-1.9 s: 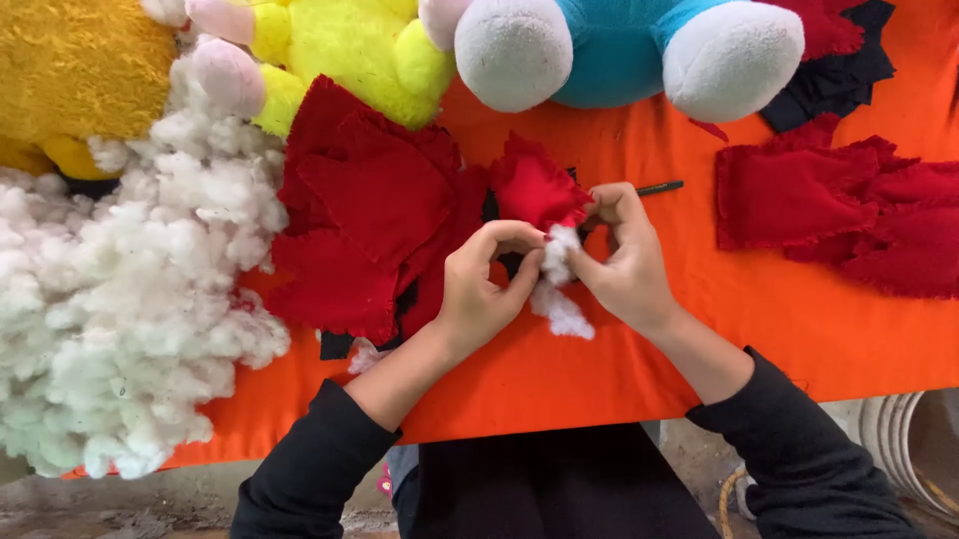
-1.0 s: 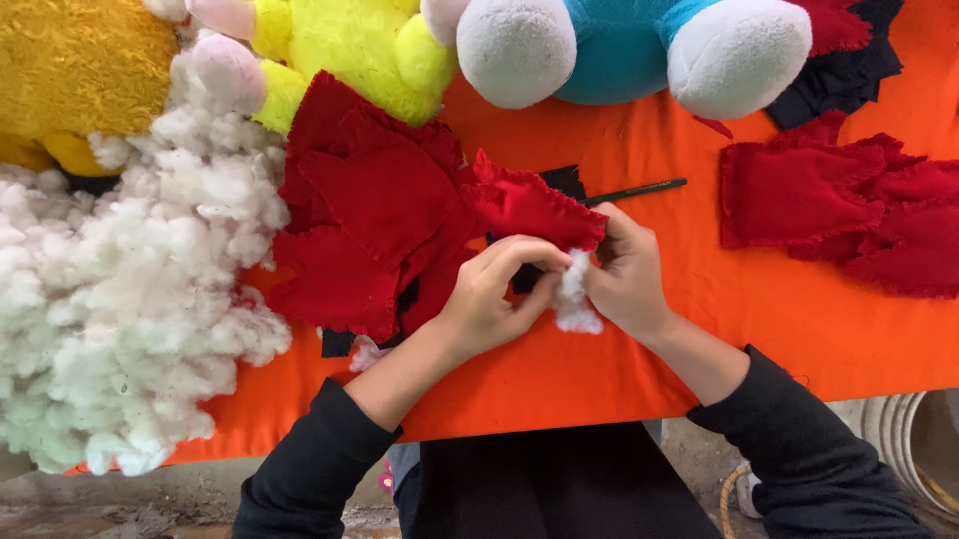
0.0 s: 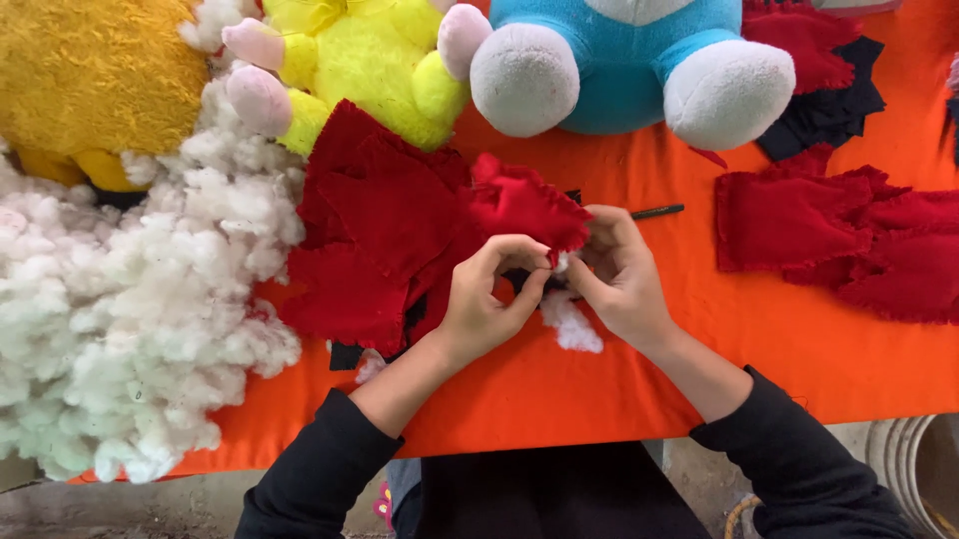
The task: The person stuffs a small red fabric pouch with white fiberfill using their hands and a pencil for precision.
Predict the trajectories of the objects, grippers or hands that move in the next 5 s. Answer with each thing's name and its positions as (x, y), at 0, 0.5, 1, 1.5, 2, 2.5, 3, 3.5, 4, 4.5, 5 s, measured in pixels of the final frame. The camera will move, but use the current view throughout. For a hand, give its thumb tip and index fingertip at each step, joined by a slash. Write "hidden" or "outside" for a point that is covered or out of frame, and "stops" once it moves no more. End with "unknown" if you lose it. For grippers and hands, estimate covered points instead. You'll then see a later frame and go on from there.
small red fabric pouch: (527, 210) (560, 235) (546, 233) (542, 226) (533, 228) (505, 206) (504, 212) (523, 232) (439, 179) (472, 190) (495, 208)
dark green pencil: (632, 216) (632, 216) (632, 216) (632, 216) (632, 216) (632, 216) (632, 216) (632, 216) (592, 207) (666, 220) (624, 231)
left hand: (548, 270)/(546, 246) (577, 302)/(583, 292) (549, 260)/(529, 235) (552, 261)/(546, 236) (547, 259)/(547, 232) (513, 245)/(518, 233) (540, 252)/(544, 237) (524, 233)/(520, 219) (391, 172)/(425, 174) (442, 185)/(459, 183) (478, 199)/(483, 204)
right hand: (562, 259)/(570, 219) (578, 271)/(579, 249) (564, 268)/(567, 239) (559, 254)/(564, 237) (566, 235)/(568, 223) (563, 253)/(555, 231) (525, 309)/(508, 266) (558, 273)/(554, 284) (605, 211)/(599, 202) (667, 221)/(676, 218) (629, 227)/(615, 225)

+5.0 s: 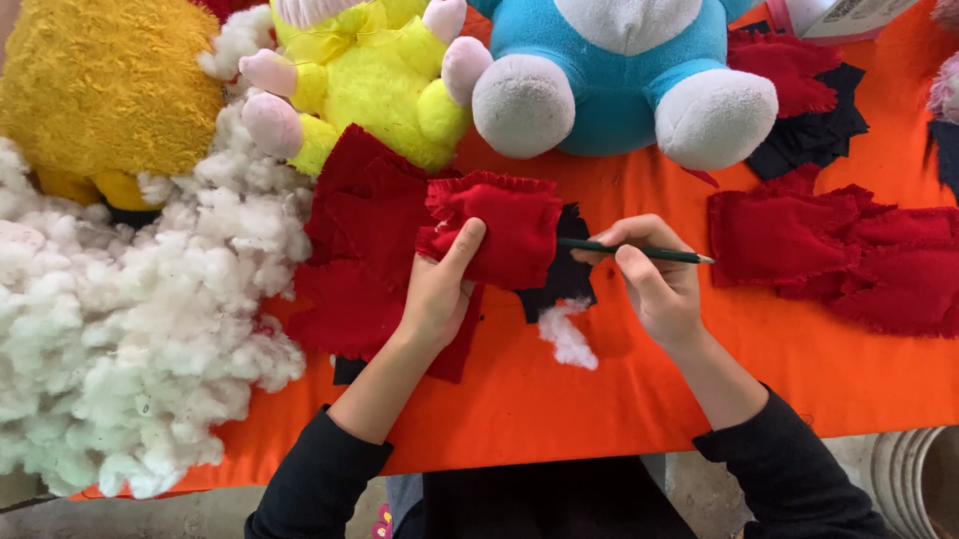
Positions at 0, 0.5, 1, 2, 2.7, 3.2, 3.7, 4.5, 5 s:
small red fabric pouch: (494, 229) (481, 229) (491, 235) (487, 228) (492, 234) (507, 247) (516, 253) (470, 222) (455, 209)
dark green pencil: (617, 250) (604, 252) (602, 267) (584, 258) (596, 258) (610, 260) (607, 260) (673, 209) (570, 250)
left hand: (479, 220)/(483, 225) (465, 217)/(473, 224) (479, 223)/(489, 232) (473, 222)/(480, 218) (474, 224)/(475, 213) (479, 235)/(493, 256) (500, 242)/(502, 275) (428, 200)/(445, 203) (408, 195)/(426, 207)
right hand: (623, 246)/(609, 245) (619, 249)/(600, 245) (600, 262)/(584, 262) (603, 257)/(569, 238) (611, 253)/(574, 240) (622, 247)/(582, 244) (615, 251)/(575, 240) (687, 200)/(667, 198) (577, 251)/(563, 234)

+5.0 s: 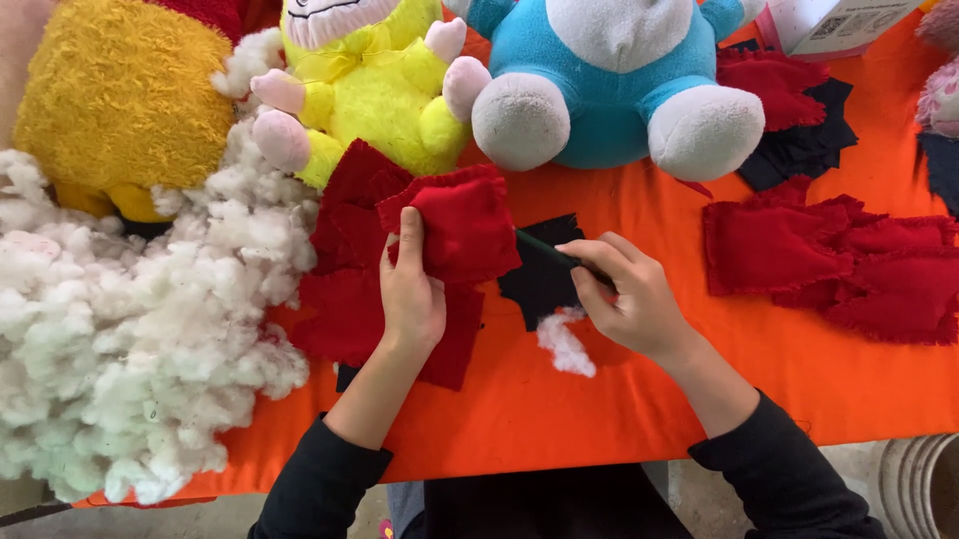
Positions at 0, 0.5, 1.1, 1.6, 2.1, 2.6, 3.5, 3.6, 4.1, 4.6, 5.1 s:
small red fabric pouch: (456, 223) (485, 230) (491, 241) (500, 250) (505, 254) (500, 246) (516, 283) (516, 283) (507, 247) (511, 257) (520, 257)
dark green pencil: (562, 258) (577, 260) (593, 284) (596, 290) (598, 286) (600, 277) (565, 271) (565, 270) (576, 246) (576, 253) (584, 254)
left hand: (410, 209)/(428, 221) (447, 221)/(450, 217) (481, 233)/(481, 215) (489, 238)/(491, 217) (493, 241)/(493, 216) (485, 236)/(489, 215) (516, 279)/(522, 263) (515, 277)/(523, 263) (472, 233)/(478, 222) (486, 241)/(486, 236) (495, 244)/(494, 236)
right hand: (573, 262)/(559, 246) (579, 258)/(560, 235) (575, 257)/(551, 250) (572, 263)/(554, 265) (567, 267)/(549, 269) (578, 258)/(559, 257) (572, 278)/(562, 286) (571, 277)/(561, 283) (582, 245)/(581, 244) stops

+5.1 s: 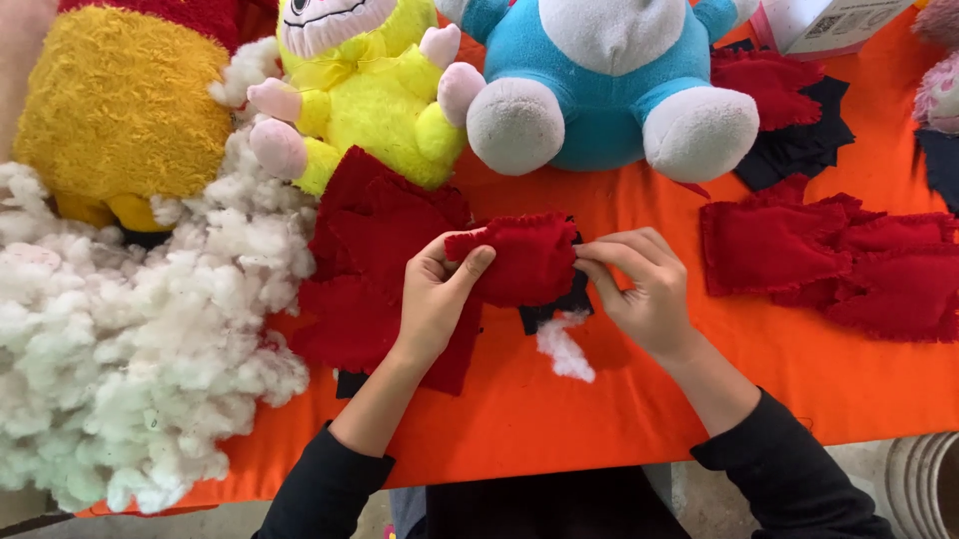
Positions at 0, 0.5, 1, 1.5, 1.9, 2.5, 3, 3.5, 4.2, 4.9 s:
small red fabric pouch: (515, 259) (502, 249) (512, 257) (484, 229) (470, 218) (504, 238) (505, 245) (510, 253) (463, 221) (472, 233)
dark green pencil: (578, 255) (583, 252) (583, 246) (584, 241) (576, 248) (565, 262) hidden hidden (557, 271) (553, 272)
left hand: (490, 246)/(490, 238) (470, 230)/(473, 231) (483, 244)/(483, 232) (439, 217)/(447, 202) (428, 217)/(417, 195) (474, 238)/(477, 254) (474, 241)/(479, 260) (487, 244)/(485, 268) (426, 217)/(432, 228) (428, 218)/(447, 232)
right hand: (578, 250)/(579, 249) (580, 246)/(578, 244) (576, 253)/(575, 252) (588, 239)/(588, 236) (578, 249)/(579, 242) (563, 262)/(555, 256) (552, 271)/(552, 267) (548, 277)/(543, 276) (569, 270)/(555, 264) (576, 272)/(559, 270)

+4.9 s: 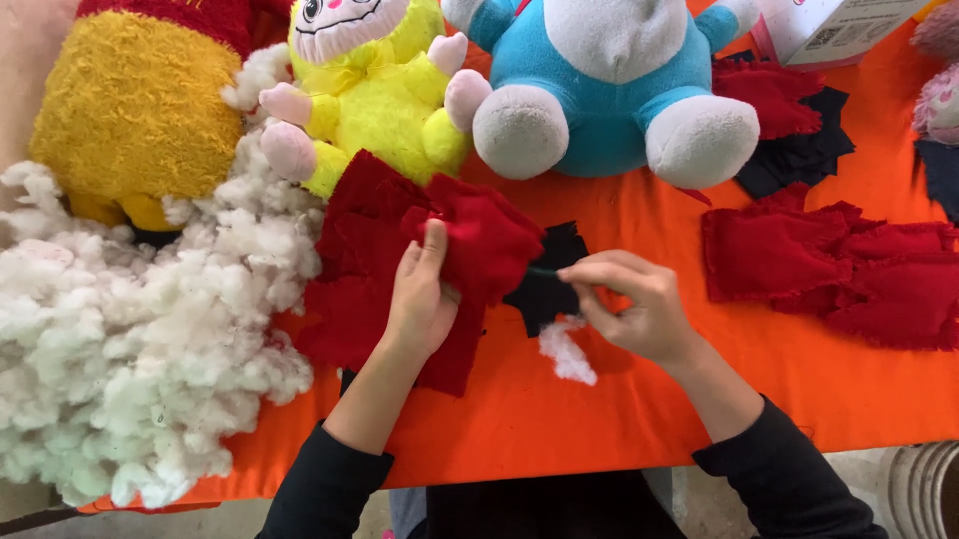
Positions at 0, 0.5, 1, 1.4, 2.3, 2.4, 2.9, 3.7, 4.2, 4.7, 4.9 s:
small red fabric pouch: (477, 237) (461, 228) (478, 236) (465, 235) (488, 235) (486, 238) (491, 255) (495, 264) (488, 264) (487, 266) (500, 265)
dark green pencil: (556, 275) (562, 256) (557, 244) (559, 245) (564, 242) (566, 243) (562, 254) (566, 253) (564, 259) (562, 260) (566, 249)
left hand: (434, 221)/(452, 235) (435, 225)/(439, 236) (472, 231)/(466, 230) (446, 223)/(449, 230) (483, 236)/(477, 225) (469, 231)/(471, 228) (456, 222)/(469, 246) (464, 226)/(463, 244) (449, 230)/(460, 275) (449, 235)/(454, 283) (461, 239)/(467, 286)
right hand: (578, 275)/(561, 273) (584, 262)/(572, 252) (582, 258)/(564, 244) (587, 258)/(566, 245) (587, 253)/(568, 239) (594, 250)/(572, 239) (593, 254)/(565, 247) (600, 249)/(573, 246) (609, 248)/(579, 255) (596, 250)/(570, 254) (595, 249)/(570, 246)

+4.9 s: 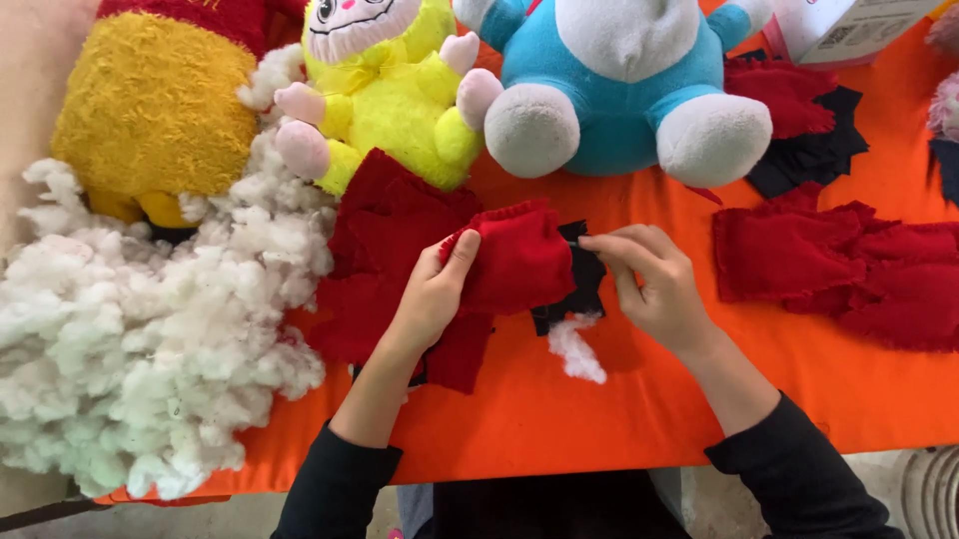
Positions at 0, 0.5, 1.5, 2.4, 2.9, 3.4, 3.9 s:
left hand: (471, 233)/(476, 280) (471, 236)/(480, 275) (471, 235)/(487, 269) (514, 257)/(511, 265) (485, 237)/(493, 230) (488, 239)/(492, 231) (500, 248)/(502, 239)
right hand: (605, 244)/(580, 241) (616, 242)/(588, 249) (611, 244)/(582, 250) (583, 260)/(561, 261) (595, 246)/(576, 239) (610, 238)/(585, 239) (602, 248)/(580, 247)

